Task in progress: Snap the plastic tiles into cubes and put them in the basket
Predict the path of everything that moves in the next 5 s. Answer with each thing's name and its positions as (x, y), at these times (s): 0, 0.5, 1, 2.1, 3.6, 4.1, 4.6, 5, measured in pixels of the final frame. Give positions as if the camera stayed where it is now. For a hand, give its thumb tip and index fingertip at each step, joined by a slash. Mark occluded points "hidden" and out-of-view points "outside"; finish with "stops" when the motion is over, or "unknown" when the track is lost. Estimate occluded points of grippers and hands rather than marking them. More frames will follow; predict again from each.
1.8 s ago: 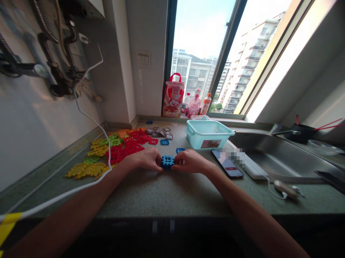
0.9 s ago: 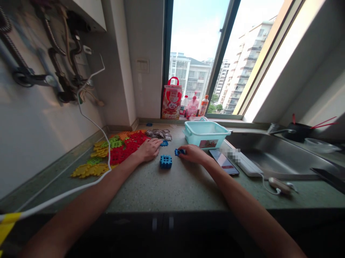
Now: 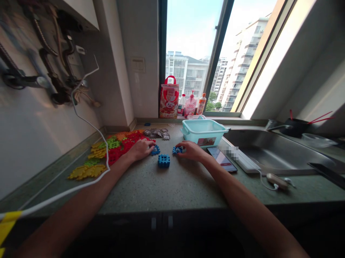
blue plastic tile: (177, 150) (164, 156) (164, 156) hidden hidden hidden hidden hidden
blue plastic tile: (155, 150) (154, 152) (154, 152) (164, 155) hidden hidden hidden hidden
blue plastic tile: (147, 124) (147, 124) (147, 124) (147, 124) hidden (165, 132) (165, 151) (163, 156)
left hand: (154, 146)/(156, 145) (153, 156)/(152, 151) (152, 155)/(154, 148) (158, 168)/(156, 166) (154, 122)/(151, 121) (165, 136)/(162, 138) (158, 167)/(158, 152) (159, 169)/(155, 161)
right hand: (178, 154)/(175, 148) (166, 162)/(162, 155) (171, 150)/(169, 148) (175, 160)/(175, 164) (167, 148)/(165, 136) (167, 144)/(163, 135) (168, 155)/(164, 146) (167, 161)/(165, 153)

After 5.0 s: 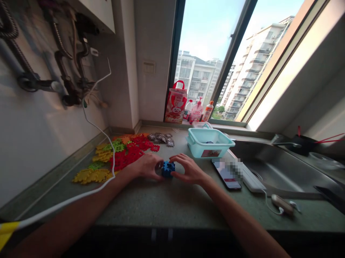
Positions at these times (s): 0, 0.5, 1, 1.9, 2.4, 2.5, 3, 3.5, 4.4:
left hand: (163, 180)/(159, 170) (162, 180)/(159, 180) (157, 158)/(155, 152) (157, 146)/(156, 143) (170, 140)/(166, 137) (171, 142)/(167, 139) (160, 147)/(164, 147) (153, 147)/(160, 145) (156, 148)/(157, 145)
right hand: (173, 173)/(171, 164) (181, 175)/(176, 177) (181, 168)/(176, 167) (172, 154)/(170, 149) (178, 161)/(176, 152) (181, 159)/(179, 150) (169, 181)/(158, 165) (170, 172)/(164, 165) (204, 144)/(204, 143)

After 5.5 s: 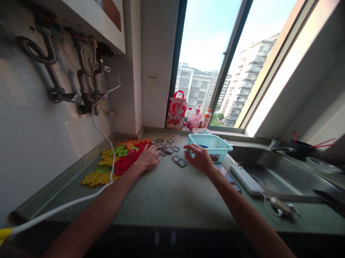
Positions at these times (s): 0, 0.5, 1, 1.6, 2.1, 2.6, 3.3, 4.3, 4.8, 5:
stack of gray tiles: hidden hidden hidden hidden hidden (183, 189) (173, 179) stops
gray plastic tile: hidden hidden hidden hidden (161, 183) (164, 182) (164, 168) (163, 171) (168, 168) (172, 175)
left hand: (161, 158)/(162, 154) (167, 152)/(169, 144) (179, 145)/(173, 140) (182, 162)/(179, 153) (176, 162)/(177, 158) (168, 193)/(167, 190) (164, 169)/(162, 168) (162, 175)/(162, 168) (166, 175)/(166, 166) (169, 182)/(169, 174)
right hand: (187, 152)/(184, 147) (175, 167)/(175, 153) (175, 166)/(177, 152) (188, 169)/(186, 161) (184, 161)/(186, 156) (186, 190)/(177, 191) (177, 183)/(174, 179) (179, 179)/(176, 170) (178, 185)/(176, 177) (180, 182)/(177, 173)

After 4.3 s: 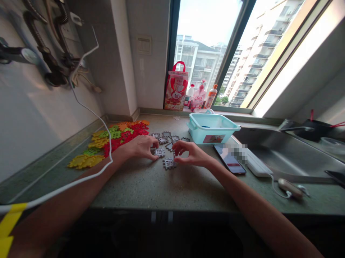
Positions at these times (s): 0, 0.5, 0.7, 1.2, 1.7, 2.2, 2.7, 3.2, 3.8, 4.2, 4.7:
gray plastic tile: (159, 153) (163, 150) (168, 157) hidden hidden hidden hidden hidden hidden hidden hidden
gray plastic tile: hidden hidden hidden (176, 143) (177, 145) (182, 151) (182, 152) (173, 157) hidden hidden hidden
gray plastic tile: hidden hidden hidden (154, 145) (153, 145) (155, 150) (160, 151) (165, 155) hidden hidden hidden
gray plastic tile: (185, 140) (185, 140) (185, 140) (185, 140) (185, 140) (185, 140) (185, 140) (185, 140) (185, 140) (188, 140) (189, 147)
gray plastic tile: hidden hidden hidden hidden (156, 135) (156, 135) hidden hidden (156, 139) (155, 139) (155, 144)
left hand: (157, 157)/(157, 150) (161, 156)/(161, 148) (164, 164)/(165, 155) (161, 150)/(157, 144) (154, 146)/(151, 145) (155, 144)/(155, 146) (160, 157)/(158, 150) (166, 160)/(165, 152) (156, 144)/(154, 141) (153, 138)/(154, 137) (155, 147)/(153, 141)
right hand: (175, 160)/(172, 151) (174, 167)/(172, 158) (176, 164)/(174, 155) (174, 170)/(169, 155) (181, 150)/(177, 144) (184, 144)/(183, 148) (184, 156)/(180, 150) (176, 162)/(170, 153) (186, 146)/(185, 142) (190, 142)/(189, 143) (189, 151)/(187, 145)

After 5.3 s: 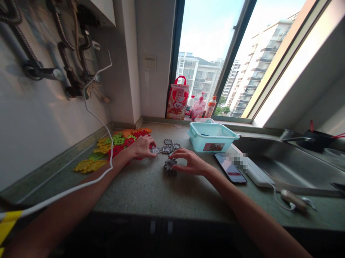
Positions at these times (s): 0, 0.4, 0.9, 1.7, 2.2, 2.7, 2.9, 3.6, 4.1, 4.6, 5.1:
gray plastic tile: (155, 150) (171, 163) hidden hidden hidden hidden hidden hidden hidden hidden hidden
gray plastic tile: (175, 154) (175, 154) (182, 155) (181, 153) (181, 157) (183, 155) (183, 155) (165, 165) (170, 162) hidden hidden
gray plastic tile: (166, 150) (166, 150) (166, 150) (165, 150) (164, 150) (159, 152) (159, 152) (156, 149) (156, 148) (168, 154) hidden
left hand: (156, 155)/(155, 148) (170, 169)/(171, 159) (170, 176)/(169, 162) (168, 167)/(171, 155) (163, 155)/(161, 152) (158, 148)/(158, 148) (161, 155)/(158, 151) (160, 152)/(156, 147) (160, 151)/(155, 147) (169, 159)/(169, 151) (168, 153)/(169, 148)
right hand: (174, 165)/(169, 159) (180, 159)/(178, 158) (181, 159)/(178, 151) (177, 161)/(174, 153) (181, 160)/(180, 157) (184, 153)/(182, 149) (185, 159)/(182, 152) (173, 173)/(166, 164) (175, 168)/(172, 160) (180, 153)/(178, 149) (179, 154)/(179, 152)

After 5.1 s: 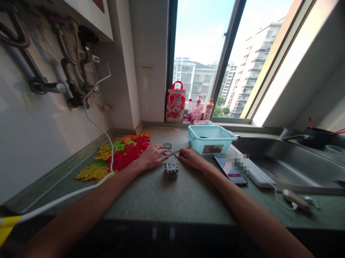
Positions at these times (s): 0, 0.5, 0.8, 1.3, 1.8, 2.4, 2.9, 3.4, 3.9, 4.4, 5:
stack of gray tiles: (171, 171) (171, 171) (171, 171) (171, 171) (171, 171) (171, 171) (171, 171) (171, 171) (166, 174) (170, 165) (209, 132)
gray plastic tile: (177, 154) (181, 159) (181, 156) (171, 164) hidden hidden hidden hidden hidden hidden hidden
gray plastic tile: (168, 153) (161, 156) (162, 159) (166, 153) (171, 163) hidden hidden hidden hidden hidden hidden
gray plastic tile: (168, 145) (168, 145) (168, 145) (168, 145) (168, 145) (179, 146) (170, 146) (170, 162) hidden hidden hidden
left hand: (168, 157)/(168, 153) (160, 152)/(160, 152) (163, 162)/(160, 157) (167, 158)/(166, 151) (164, 148)/(163, 149) (165, 148)/(166, 144) (164, 144)/(167, 150) (158, 147)/(158, 151) (153, 145)/(151, 150) (155, 146)/(154, 150) (165, 162)/(164, 154)
right hand: (178, 158)/(179, 156) (182, 154)/(182, 156) (182, 161)/(179, 154) (178, 158)/(174, 155) (176, 153)/(174, 145) (182, 144)/(180, 147) (170, 155)/(167, 145) (175, 168)/(171, 155) (172, 183)/(159, 174) (175, 172)/(167, 166) (209, 140)/(207, 137)

